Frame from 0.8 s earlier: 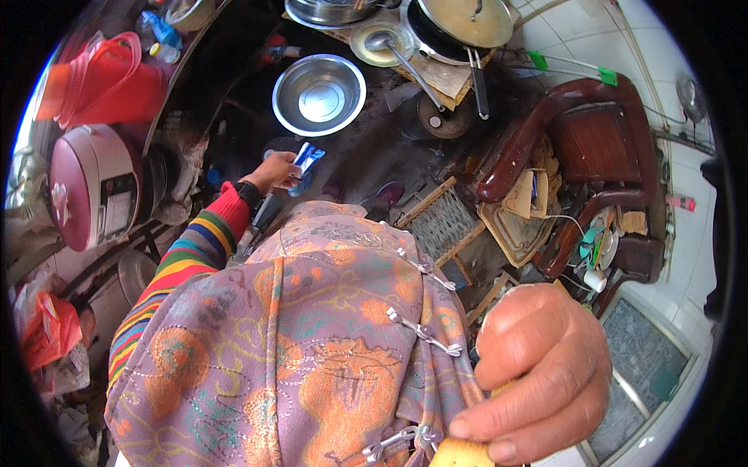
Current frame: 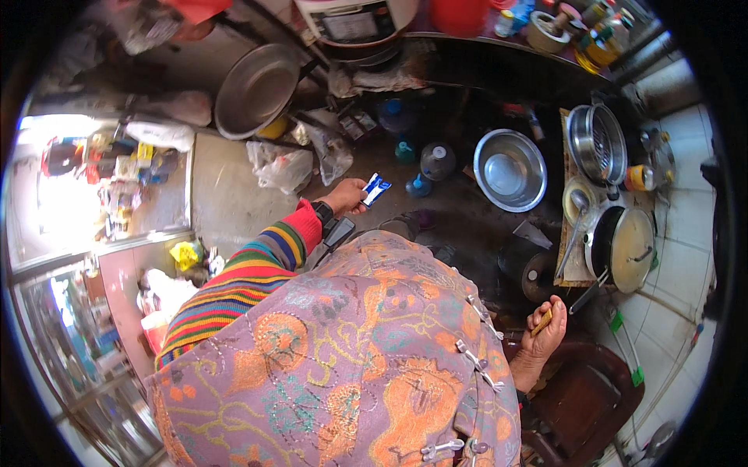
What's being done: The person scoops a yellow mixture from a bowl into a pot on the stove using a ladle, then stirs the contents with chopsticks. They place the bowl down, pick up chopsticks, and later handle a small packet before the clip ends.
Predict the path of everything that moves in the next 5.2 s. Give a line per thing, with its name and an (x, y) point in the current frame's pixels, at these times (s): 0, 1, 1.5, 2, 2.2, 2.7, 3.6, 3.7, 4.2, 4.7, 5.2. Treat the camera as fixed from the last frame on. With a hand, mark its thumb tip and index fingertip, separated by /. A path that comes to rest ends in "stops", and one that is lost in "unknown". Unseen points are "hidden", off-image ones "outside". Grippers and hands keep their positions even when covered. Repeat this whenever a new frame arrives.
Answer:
blue and white snack wrapper: (375, 189) (326, 173) (332, 153) (334, 152) hidden hidden hidden hidden hidden hidden hidden
golden crackers: (542, 322) (496, 254) (459, 225) (438, 211) (430, 203) (389, 186) (344, 202) (336, 200) (293, 176) (288, 175) (188, 194)
left hand: (367, 194)/(370, 196) (321, 182)/(323, 183) (329, 160)/(333, 160) (334, 162)/(335, 162) (330, 174)/(328, 179) (342, 161)/(369, 168) (331, 165)/(359, 179) (323, 164)/(350, 178) (288, 180)/(299, 172) (283, 184)/(288, 177) (187, 200)/(188, 187)
right hand: (562, 301)/(555, 297) (502, 223)/(494, 226) (463, 199)/(459, 204) (441, 186)/(438, 192) (431, 179)/(428, 185) (381, 164)/(376, 168) (358, 202)/(349, 181) (346, 198)/(341, 180) (303, 172)/(308, 168) (295, 178)/(299, 173) (360, 176)/(359, 175)

